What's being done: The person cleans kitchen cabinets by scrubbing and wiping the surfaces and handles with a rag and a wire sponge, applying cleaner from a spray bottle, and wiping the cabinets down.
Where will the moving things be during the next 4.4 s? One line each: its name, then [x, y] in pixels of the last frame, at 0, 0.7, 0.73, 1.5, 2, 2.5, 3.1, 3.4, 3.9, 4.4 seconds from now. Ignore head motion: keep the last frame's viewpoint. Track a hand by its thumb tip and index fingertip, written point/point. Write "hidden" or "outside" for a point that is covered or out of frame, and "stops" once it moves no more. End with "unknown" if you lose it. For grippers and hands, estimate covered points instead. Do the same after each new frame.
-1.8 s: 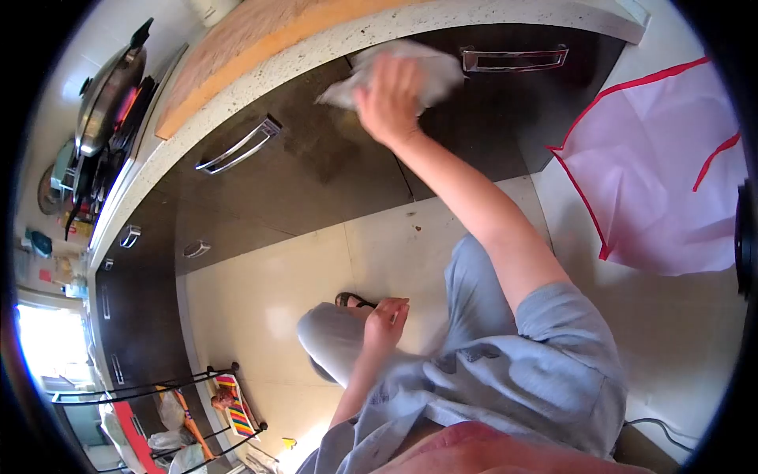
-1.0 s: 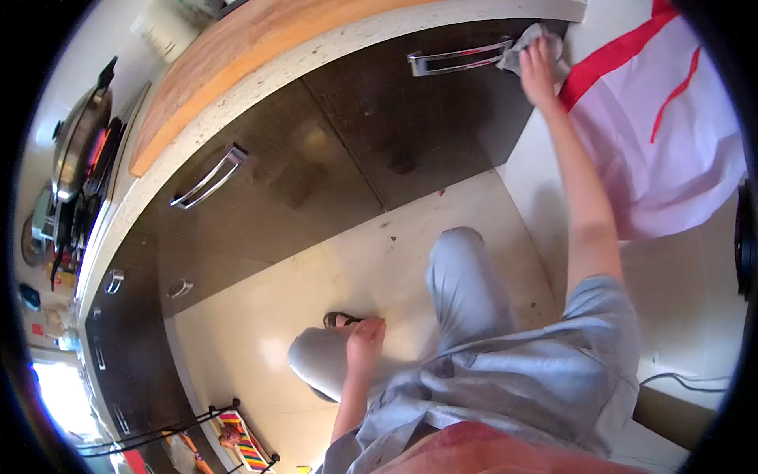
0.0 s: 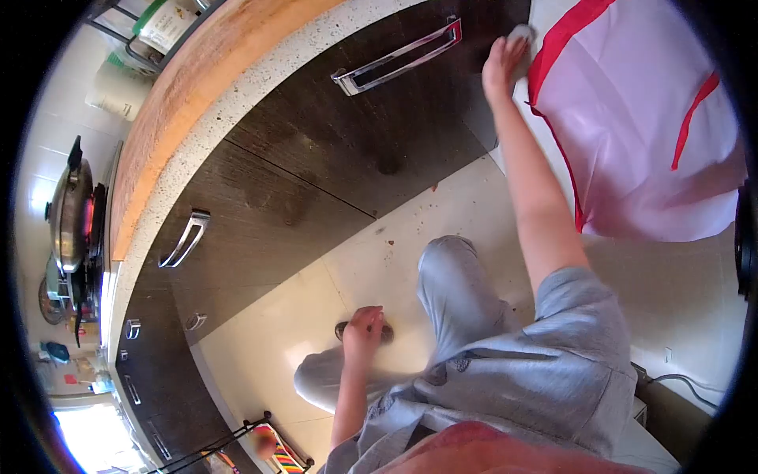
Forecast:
grey-white rag: [520, 36] [351, 120] [344, 116] [376, 147] [341, 172] [334, 151] [281, 110] [340, 63] [496, 17] [488, 9]
left hand: [381, 315]/[380, 309] [376, 150]/[357, 123] [374, 140]/[352, 115] [376, 167]/[375, 159] [336, 189]/[331, 184] [353, 166]/[337, 142] [330, 107]/[295, 96] [351, 91]/[346, 67] [495, 49]/[489, 33] [492, 43]/[484, 15]
right hand: [502, 40]/[518, 34] [384, 154]/[369, 141] [398, 156]/[384, 144] [538, 133]/[550, 117] [530, 148]/[534, 130] [516, 145]/[518, 125] [516, 143]/[517, 125] [504, 146]/[504, 125] [519, 141]/[521, 121] [537, 142]/[535, 124]

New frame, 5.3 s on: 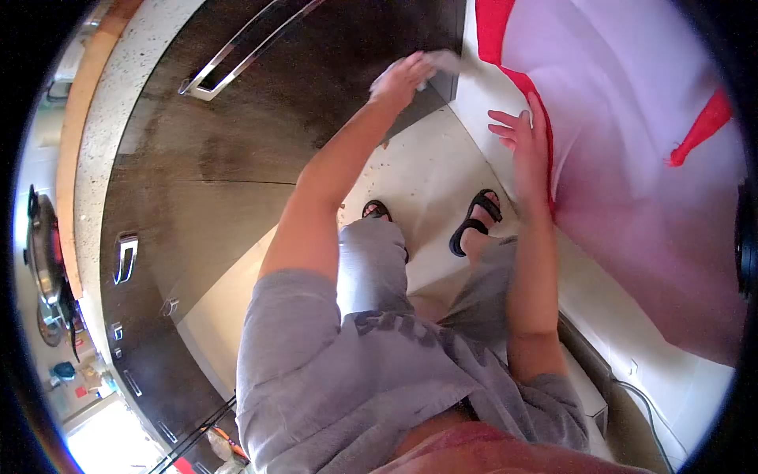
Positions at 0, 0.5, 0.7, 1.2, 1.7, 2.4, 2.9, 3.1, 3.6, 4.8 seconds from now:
grey-white rag: [431, 64] [358, 63] [447, 79] [340, 128] [368, 155] [384, 134] [401, 99] [453, 60] hidden [332, 178]
left hand: [408, 86]/[426, 69] [340, 96]/[342, 82] [413, 102]/[428, 87] [326, 150]/[329, 138] [363, 163]/[367, 154] [375, 146]/[384, 131] [393, 119]/[396, 105] [437, 86]/[444, 70] [428, 120]/[439, 108] [314, 193]/[325, 183]
right hand: [526, 110]/[528, 94] [536, 119]/[533, 103] [537, 121]/[535, 108] [513, 129]/[508, 110] [526, 135]/[520, 120] [515, 133]/[506, 118] [552, 137]/[537, 124] [558, 138]/[545, 127] [557, 146]/[541, 137] [504, 147]/[487, 128]

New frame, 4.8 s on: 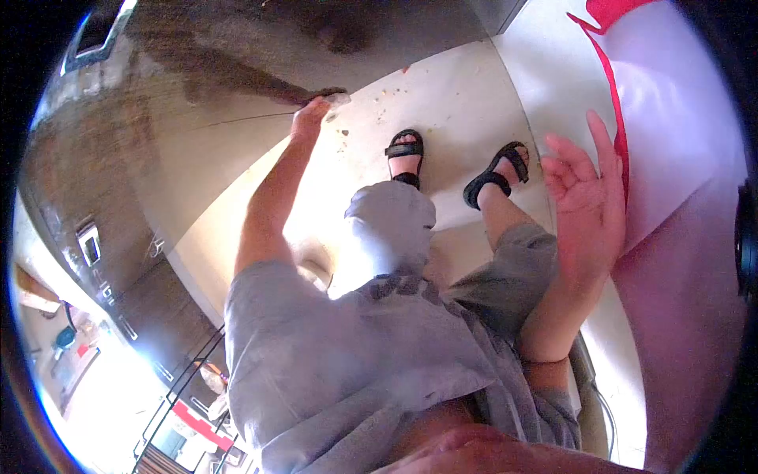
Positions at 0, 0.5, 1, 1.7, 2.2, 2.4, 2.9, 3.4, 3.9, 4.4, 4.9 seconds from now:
grey-white rag: [334, 102] [353, 77] [314, 113] [314, 113] [108, 173] [176, 263] [224, 271] [139, 247] [94, 210] [67, 255] [79, 268]
left hand: [312, 120]/[326, 108] [327, 89]/[334, 82] [291, 134]/[297, 121] [294, 132]/[305, 114] [130, 187]/[116, 176] [145, 274]/[143, 226] [212, 268]/[218, 245] [244, 293]/[235, 266] [245, 291]/[243, 273] [248, 277]/[246, 263] [244, 287]/[243, 273]
right hand: [607, 165]/[583, 117] [596, 141]/[559, 107] [601, 143]/[569, 108] [571, 125]/[539, 88] [443, 99]/[428, 69] [331, 212]/[316, 166] [219, 284]/[222, 260] [140, 257]/[138, 235] [110, 210]/[106, 212] [77, 258]/[74, 253] [95, 264]/[78, 268]

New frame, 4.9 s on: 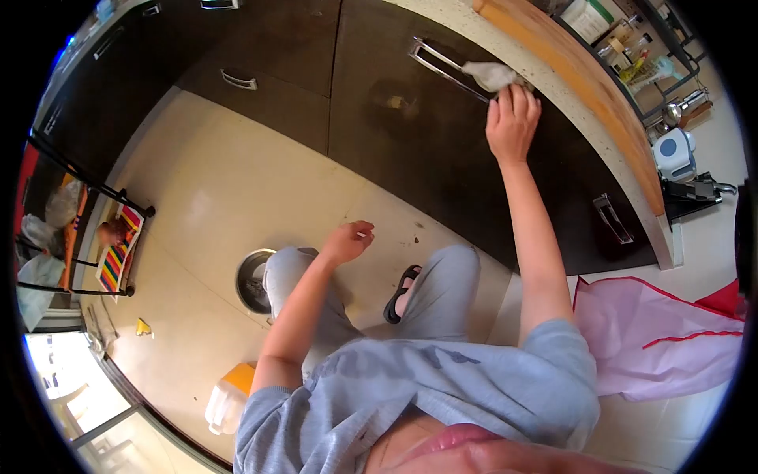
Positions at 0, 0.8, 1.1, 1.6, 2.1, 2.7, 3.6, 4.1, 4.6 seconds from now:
grey-white rag: [493, 76] [470, 124] [466, 182] [462, 181] [414, 51] [535, 128] [351, 14] [360, 28] [363, 124]
left hand: [371, 236]/[371, 229] [402, 204]/[400, 179] [433, 203]/[433, 187] [456, 199]/[466, 176] [416, 203]/[421, 192] [398, 209]/[401, 200] [367, 154]/[372, 147] [399, 185]/[399, 182] [388, 220]/[388, 217]
right hand: [490, 102]/[502, 84] [485, 153]/[489, 146] [484, 170]/[482, 164] [463, 184]/[466, 162] [423, 44]/[415, 30] [552, 139]/[548, 118] [370, 29]/[352, 13] [359, 54]/[344, 43] [371, 136]/[361, 127]

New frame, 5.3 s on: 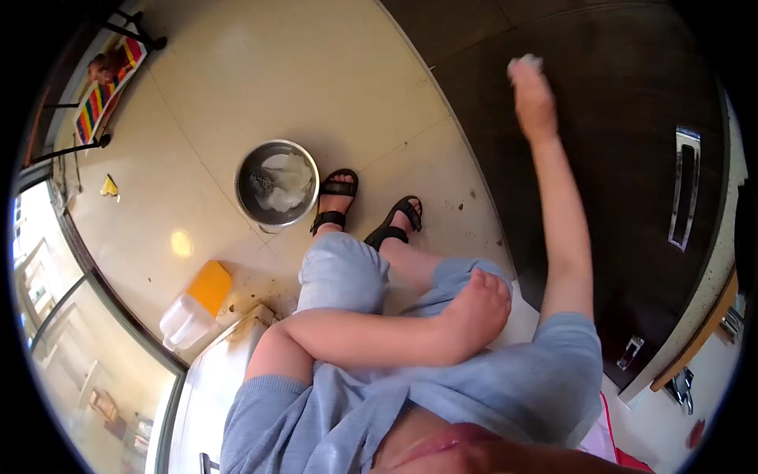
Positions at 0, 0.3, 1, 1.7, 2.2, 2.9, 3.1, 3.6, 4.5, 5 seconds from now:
grey-white rag: [527, 63] [461, 85] [463, 97] [449, 64] [437, 64] [487, 56] [494, 145] [497, 91] [509, 142] [473, 156]
left hand: [487, 314]/[494, 292] [478, 291]/[489, 261] [472, 292]/[483, 259] [454, 268]/[465, 235] [461, 274]/[474, 239] [484, 305]/[500, 273] [476, 306]/[493, 273] [483, 307]/[498, 275] [485, 325]/[499, 294] [478, 293]/[489, 258]
right hand: [520, 81]/[514, 69] [460, 98]/[458, 90] [461, 110]/[460, 100] [442, 77]/[442, 72] [441, 89]/[440, 85] [486, 84]/[485, 77] [496, 162]/[494, 150] [497, 107]/[497, 102] [518, 164]/[509, 145] [481, 178]/[476, 163]

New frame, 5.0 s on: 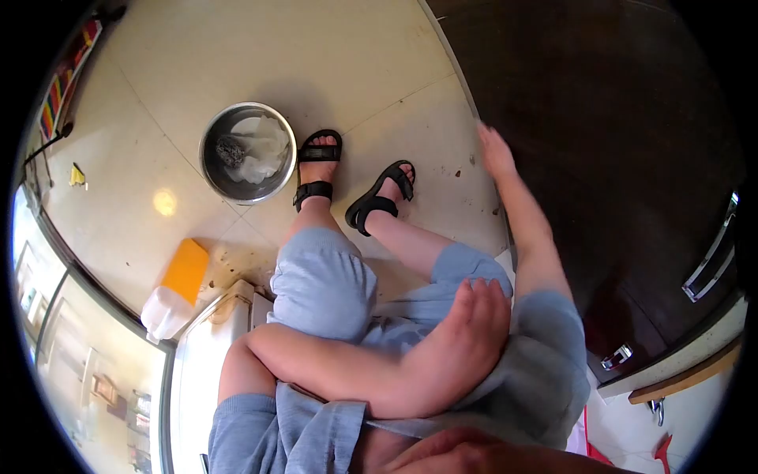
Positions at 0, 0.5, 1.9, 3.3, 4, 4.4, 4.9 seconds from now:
grey-white rag: [480, 123] [459, 21] [642, 114] [614, 235] [550, 263] [539, 266] [515, 248]
steel bowl with cloth and wire sponge: [248, 153] [248, 153] [248, 153] [248, 153] [248, 153] [244, 157] [235, 218]
left hand: [484, 336]/[503, 295] [489, 341]/[505, 303] [494, 310]/[500, 295] [494, 262]/[497, 235] [243, 206]/[241, 207] [239, 190]/[240, 191] [236, 238]/[240, 241]
right hand: [486, 149]/[482, 131] [471, 59]/[466, 33] [605, 141]/[640, 129] [597, 248]/[614, 238] [573, 275]/[568, 258] [559, 276]/[554, 260] [541, 258]/[531, 241]

